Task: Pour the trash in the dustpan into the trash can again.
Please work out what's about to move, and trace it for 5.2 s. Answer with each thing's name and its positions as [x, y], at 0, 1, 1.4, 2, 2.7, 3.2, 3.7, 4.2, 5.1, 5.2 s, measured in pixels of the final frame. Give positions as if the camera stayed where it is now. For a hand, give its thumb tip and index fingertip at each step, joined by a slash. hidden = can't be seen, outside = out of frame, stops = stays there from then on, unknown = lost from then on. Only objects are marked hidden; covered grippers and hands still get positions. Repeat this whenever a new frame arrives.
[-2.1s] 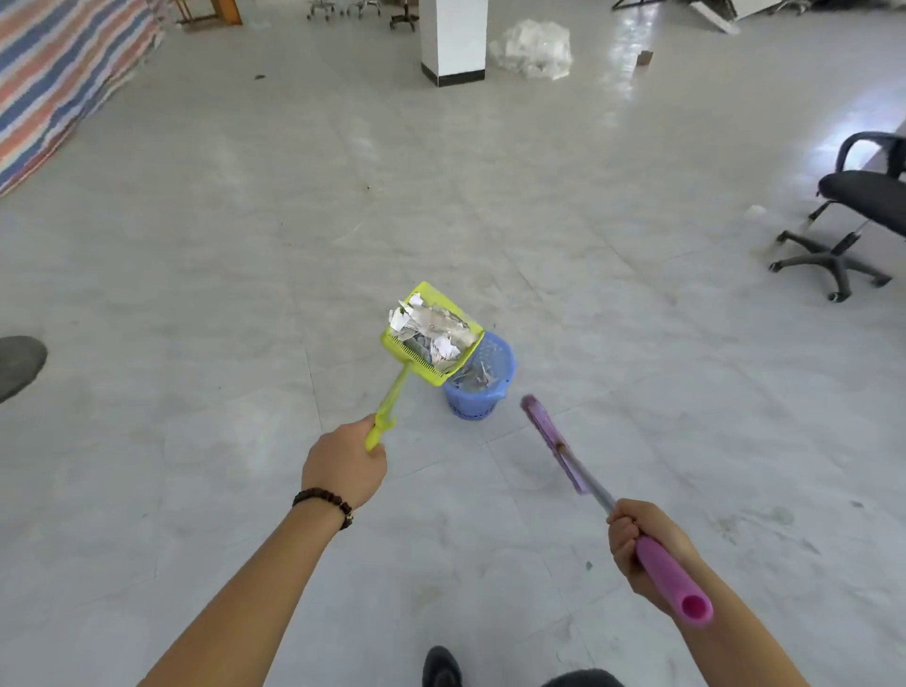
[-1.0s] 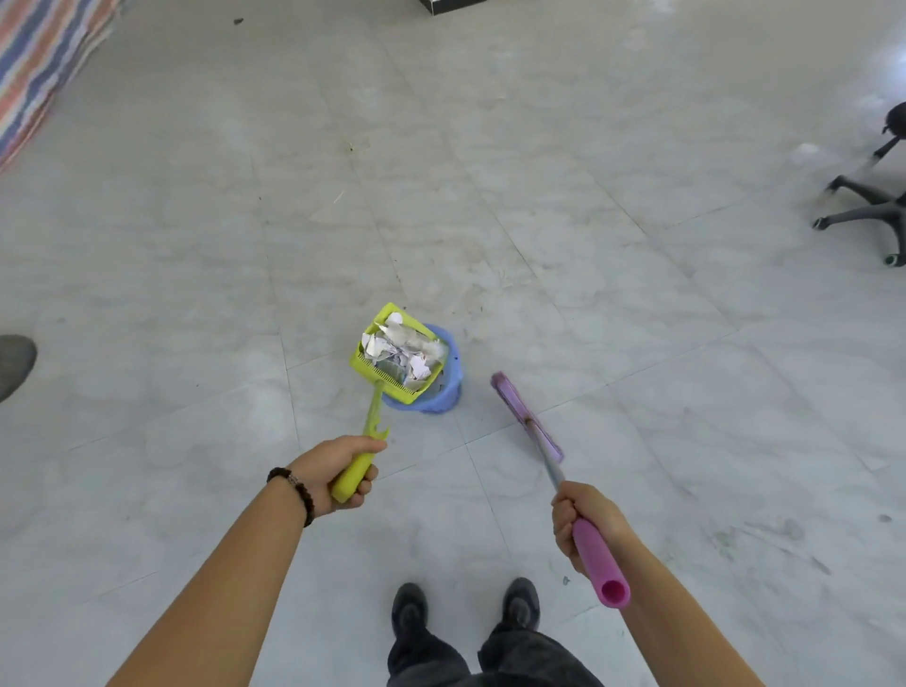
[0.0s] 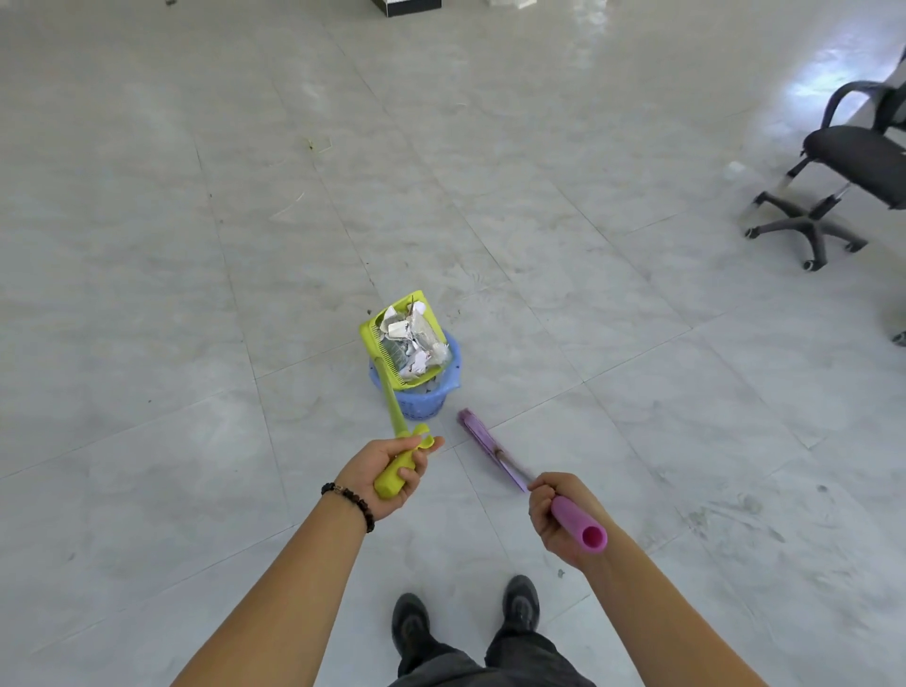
lime green long-handled dustpan: [398, 348] [400, 354] [396, 336] [408, 342] [407, 365] [403, 348] [412, 342] [386, 335] [401, 327] [407, 324]
purple broom with pink grip: [528, 484] [538, 486] [538, 488] [537, 489] [532, 494] [552, 508] [569, 468] [559, 485] [565, 495] [557, 488]
pile of paper scraps: [411, 341] [417, 363] [414, 366] [420, 378] stops
left hand: [426, 445]/[428, 439] [401, 535]/[404, 521] [384, 530]/[388, 515] [380, 545]/[383, 535] [403, 575]/[401, 548] [389, 545]/[393, 534] [412, 503]/[419, 493] [398, 484]/[402, 473] [398, 496]/[406, 487] [404, 495]/[410, 488]
right hand: [530, 488]/[540, 481] [544, 489]/[554, 486] [544, 491]/[550, 487] [539, 497]/[549, 495] [530, 511]/[534, 504] [550, 534]/[561, 534] [581, 533]/[591, 533] [586, 556]/[586, 550] [595, 577]/[573, 540] [588, 567]/[566, 531]

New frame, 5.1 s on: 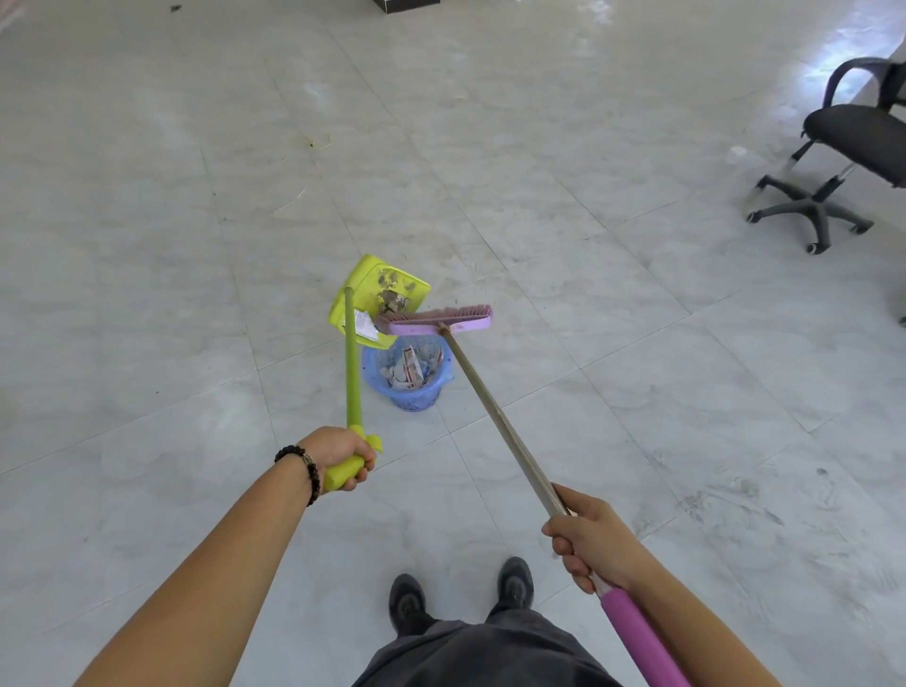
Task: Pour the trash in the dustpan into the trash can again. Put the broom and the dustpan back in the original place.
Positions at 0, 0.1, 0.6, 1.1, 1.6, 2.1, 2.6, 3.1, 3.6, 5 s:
lime green long-handled dustpan: [371, 300] [376, 297] [371, 269] [398, 295] [385, 307] [349, 274] [384, 268] [520, 410] [568, 487] outside
purple broom with pink grip: [522, 453] [515, 447] [517, 443] [506, 442] [519, 452] [528, 448] [549, 421] [596, 514] [703, 539] outside
left hand: [370, 460]/[377, 452] [375, 460]/[381, 453] [361, 462]/[365, 457] [387, 471]/[390, 466] [382, 473]/[388, 466] [374, 454]/[379, 448] [411, 417]/[407, 419] [491, 469]/[486, 470] [554, 489]/[552, 487] outside
right hand: [549, 529]/[529, 496] [541, 519]/[522, 487] [547, 519]/[534, 499] [528, 509]/[510, 491] [545, 523]/[528, 499] [553, 510]/[537, 499] [573, 462]/[587, 457] [611, 514]/[608, 512] [688, 544]/[692, 510] outside

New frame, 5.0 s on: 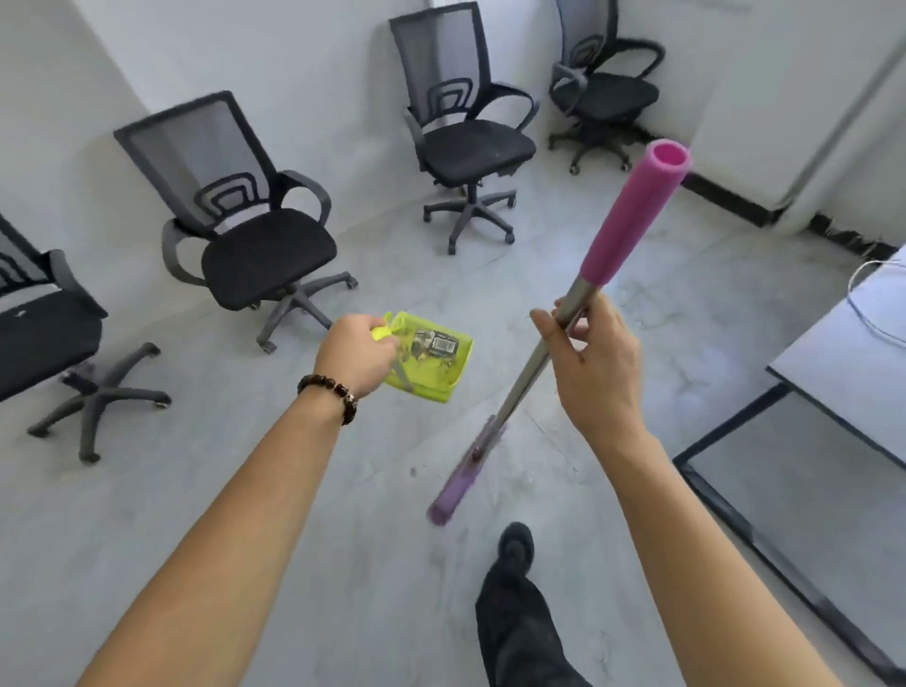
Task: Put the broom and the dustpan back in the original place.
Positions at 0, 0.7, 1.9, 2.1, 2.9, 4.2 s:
lime green long-handled dustpan: [423, 358] [577, 145] [708, 2] [709, 2] [765, 24] [770, 7]
purple broom with pink grip: [535, 365] [643, 121] outside outside outside [801, 1]
left hand: [391, 342]/[396, 343] [555, 111]/[556, 112] outside outside outside outside
right hand: [540, 311]/[560, 320] [655, 85]/[660, 92] outside outside outside outside

